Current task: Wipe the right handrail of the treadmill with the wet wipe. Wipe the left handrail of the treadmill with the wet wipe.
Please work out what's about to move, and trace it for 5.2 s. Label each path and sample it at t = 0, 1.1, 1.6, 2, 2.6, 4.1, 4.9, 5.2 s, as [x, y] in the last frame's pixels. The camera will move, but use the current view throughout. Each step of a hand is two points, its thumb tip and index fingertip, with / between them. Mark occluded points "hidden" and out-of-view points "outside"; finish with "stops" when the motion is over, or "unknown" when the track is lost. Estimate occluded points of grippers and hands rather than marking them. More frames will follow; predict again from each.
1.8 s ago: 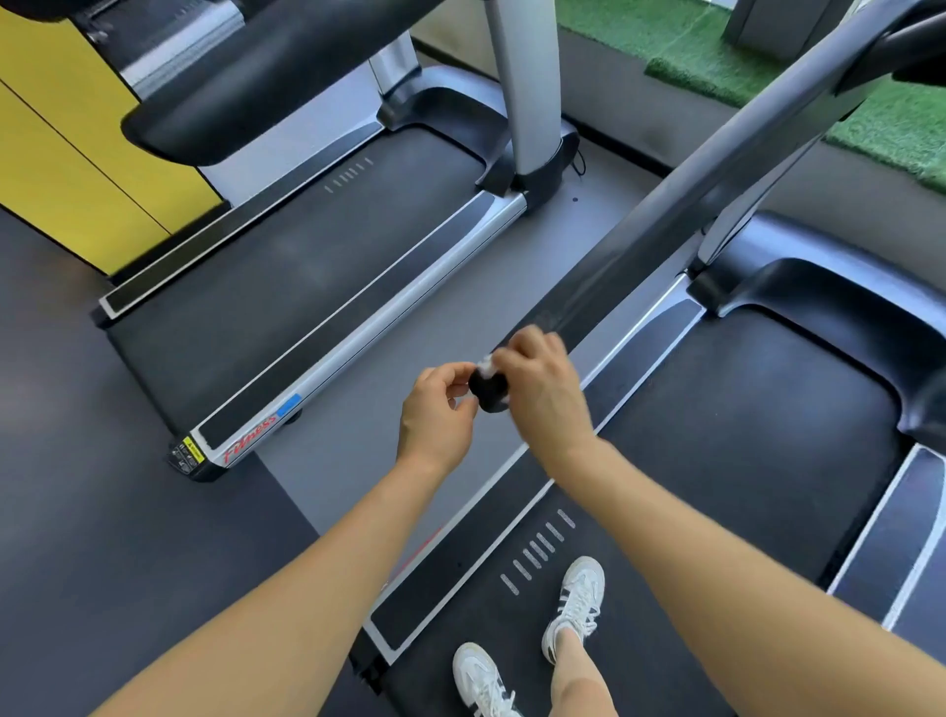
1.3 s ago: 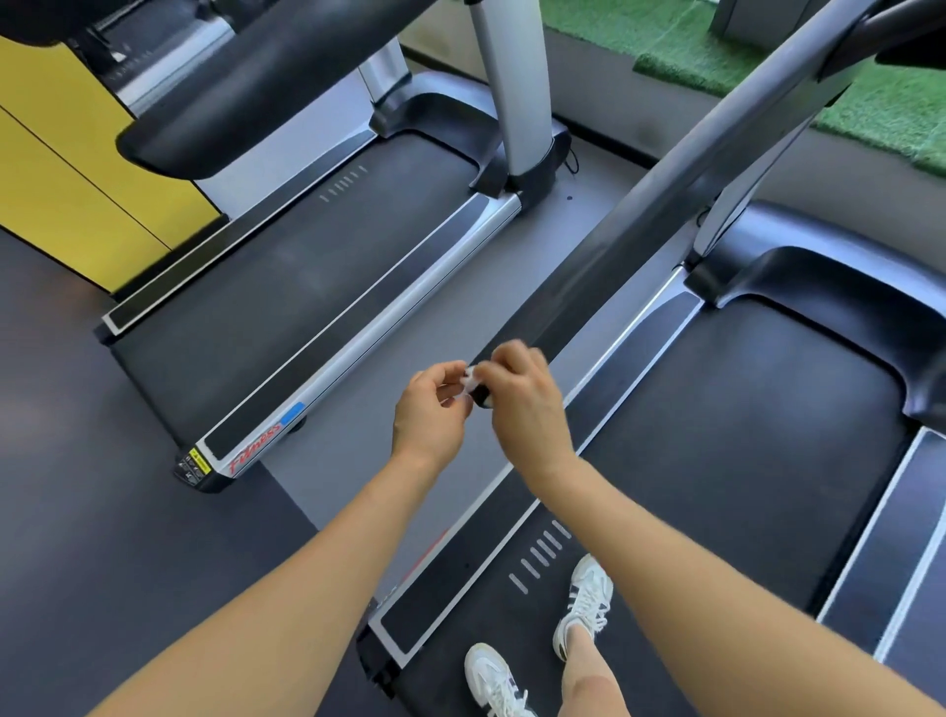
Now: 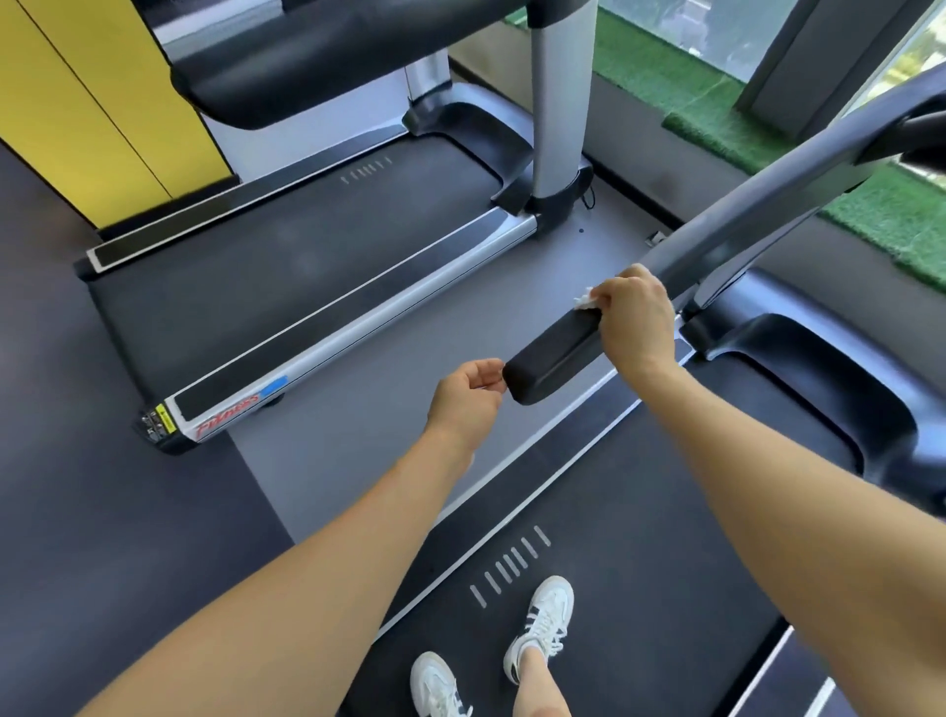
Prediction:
white wet wipe: [587, 300] [559, 316] [605, 196] [624, 149] [595, 94] [925, 72] [905, 104] [917, 93]
left hand: [486, 403]/[502, 369] [484, 344]/[493, 329] [597, 189]/[605, 200] [615, 142]/[619, 151] [591, 97]/[600, 98] [928, 73]/[923, 75] [906, 104]/[904, 99] [920, 88]/[918, 87]
right hand: [613, 292]/[597, 287] [584, 309]/[569, 308] [610, 188]/[611, 187] [640, 146]/[637, 154] [609, 90]/[600, 95] [928, 60]/[920, 73] [910, 94]/[909, 80] [921, 97]/[922, 82]

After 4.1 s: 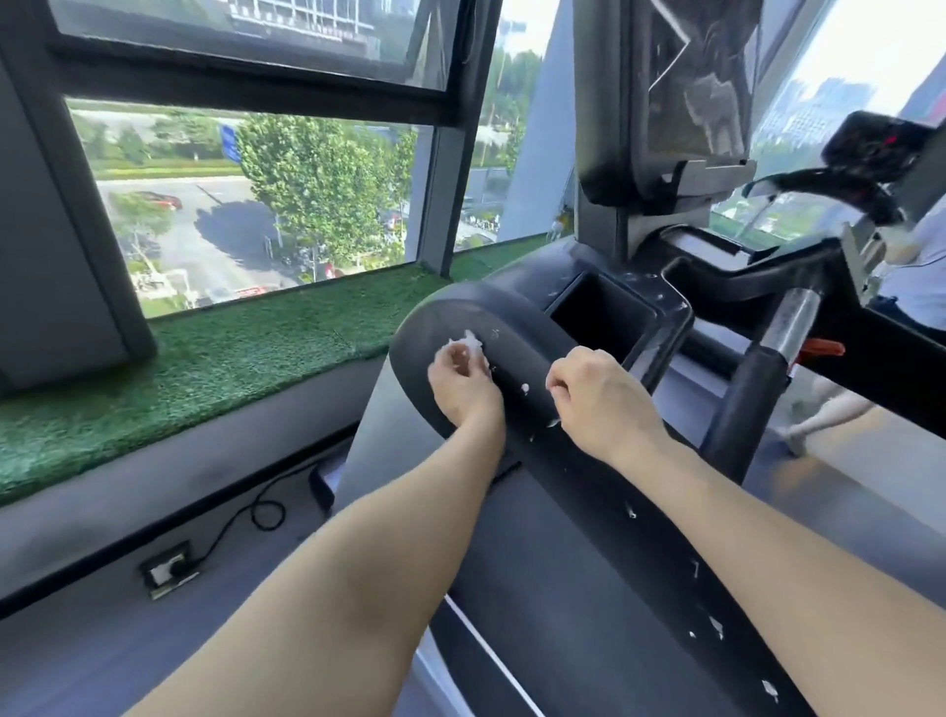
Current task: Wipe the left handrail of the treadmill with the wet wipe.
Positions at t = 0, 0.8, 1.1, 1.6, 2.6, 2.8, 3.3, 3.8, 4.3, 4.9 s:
white wet wipe: [469, 347] [485, 379] [451, 353] [466, 366] [479, 341] [471, 320] [473, 321] [498, 329] [484, 314] [480, 313]
left hand: [472, 346]/[474, 352] [479, 375]/[480, 377] [445, 347]/[443, 348] [457, 357]/[459, 361] [474, 328]/[475, 335] [465, 309]/[463, 311] [470, 305]/[469, 312] [493, 312]/[490, 321] [481, 297]/[477, 309] [481, 296]/[482, 306]
right hand: [565, 376]/[554, 383] [572, 404]/[559, 397] [579, 397]/[557, 384] [578, 417]/[559, 395] [582, 415]/[561, 397] [581, 414]/[560, 394] [596, 418]/[574, 407] [593, 418]/[567, 400] [604, 423]/[571, 407] [607, 422]/[573, 408]

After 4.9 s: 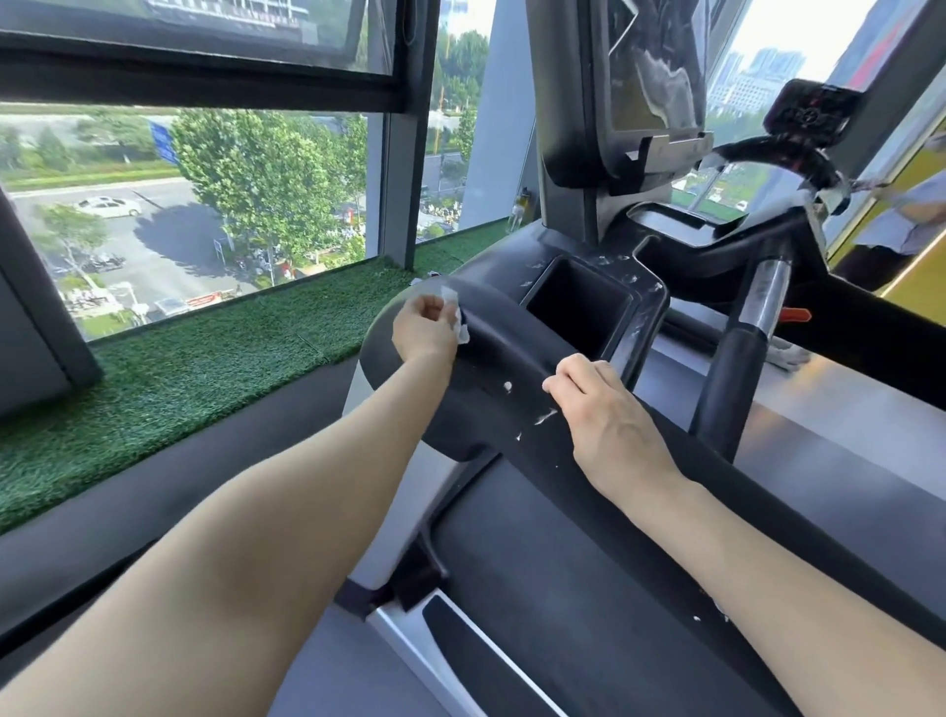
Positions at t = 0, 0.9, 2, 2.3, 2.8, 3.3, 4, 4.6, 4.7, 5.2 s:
white wet wipe: [454, 312] [445, 339] [479, 404] [424, 349] [521, 380] [531, 444] [506, 369] [574, 429] [582, 434] [581, 453]
left hand: [453, 293]/[455, 305] [439, 327]/[438, 333] [470, 389]/[472, 401] [414, 338]/[417, 349] [517, 366]/[517, 375] [533, 434]/[530, 452] [504, 379]/[510, 379] [577, 436]/[586, 440] [584, 443]/[592, 445] [584, 458]/[593, 465]
right hand: [596, 416]/[561, 404] [587, 404]/[559, 405] [584, 406]/[558, 404] [587, 410]/[558, 402] [595, 420]/[576, 421] [553, 467]/[561, 440] [620, 448]/[604, 447] [645, 477]/[624, 467] [659, 494]/[641, 475] [669, 506]/[650, 474]

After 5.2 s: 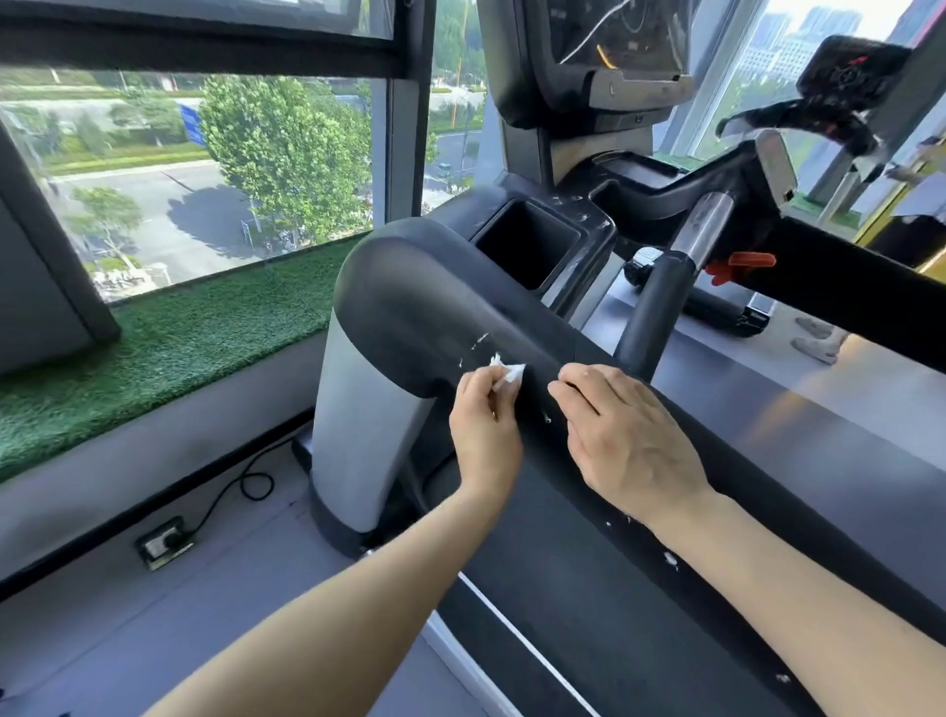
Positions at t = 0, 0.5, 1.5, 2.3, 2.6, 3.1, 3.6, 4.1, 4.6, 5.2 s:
white wet wipe: [508, 373] [517, 362] [484, 336] [504, 377] [432, 321] [440, 342] [440, 341] [441, 344] [461, 369] [457, 392]
left hand: [511, 377]/[518, 384] [515, 368]/[520, 377] [483, 334]/[491, 350] [506, 370]/[508, 392] [432, 319]/[439, 331] [439, 334]/[449, 351] [442, 342]/[452, 354] [440, 332]/[452, 358] [463, 363]/[474, 381] [453, 384]/[461, 401]

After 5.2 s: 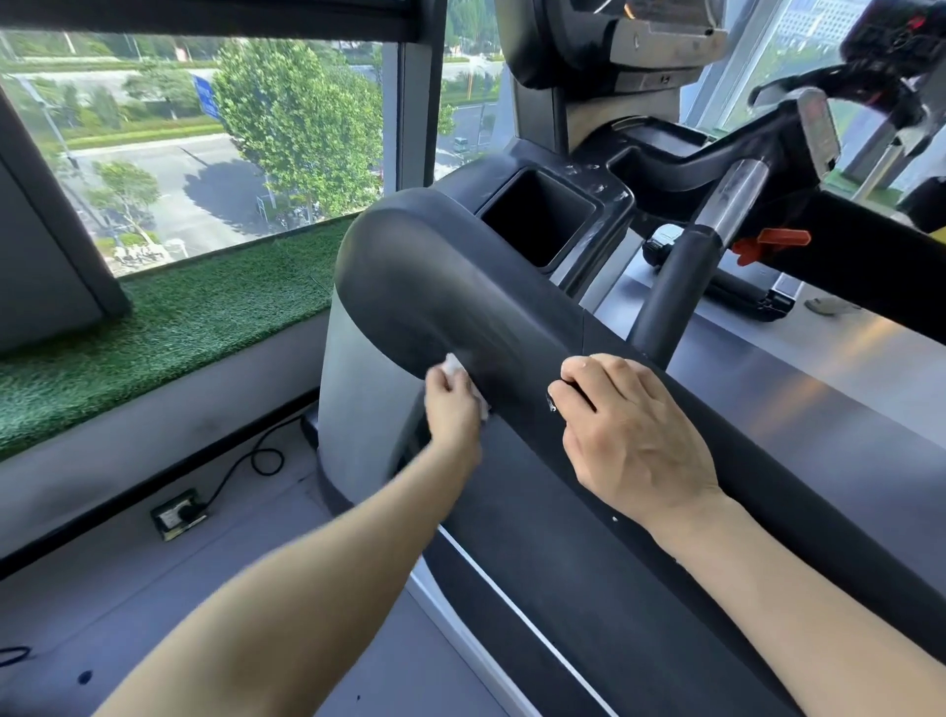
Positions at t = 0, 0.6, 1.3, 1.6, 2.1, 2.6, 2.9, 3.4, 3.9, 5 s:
white wet wipe: [460, 375] [509, 380] [568, 373] [537, 331] [544, 334] [552, 355] [653, 461] [643, 466] [597, 446] [518, 378]
left hand: [455, 367]/[463, 384] [512, 374]/[520, 397] [562, 368]/[569, 399] [533, 331]/[535, 360] [539, 333]/[547, 364] [552, 347]/[561, 385] [648, 451]/[658, 489] [646, 458]/[656, 499] [600, 443]/[610, 473] [519, 373]/[525, 401]
right hand: [586, 408]/[570, 390] [588, 407]/[571, 392] [694, 491]/[665, 466] [696, 492]/[663, 467] [692, 489]/[658, 467] [759, 554]/[729, 523] [752, 543]/[726, 520] [732, 552]/[719, 526] [736, 550]/[708, 509] [731, 550]/[706, 503]

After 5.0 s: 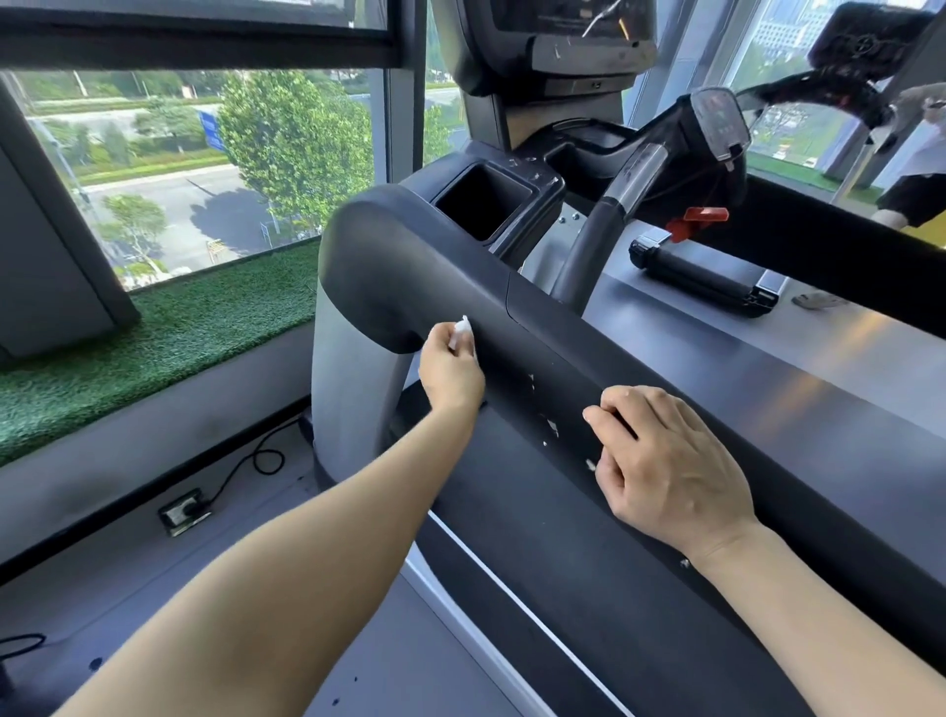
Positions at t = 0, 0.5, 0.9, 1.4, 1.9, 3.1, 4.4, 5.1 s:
white wet wipe: [461, 330] [449, 298] [480, 309] [538, 345] [528, 345] [548, 394] [547, 409] [508, 354]
left hand: [462, 327]/[466, 348] [448, 302]/[456, 314] [477, 311]/[486, 324] [535, 345]/[543, 362] [528, 349]/[534, 364] [548, 391]/[555, 414] [550, 408]/[558, 427] [507, 350]/[520, 369]
right hand: [616, 441]/[603, 411] [614, 443]/[601, 411] [632, 450]/[611, 425] [679, 483]/[652, 465] [675, 487]/[644, 463] [661, 492]/[633, 463] stops

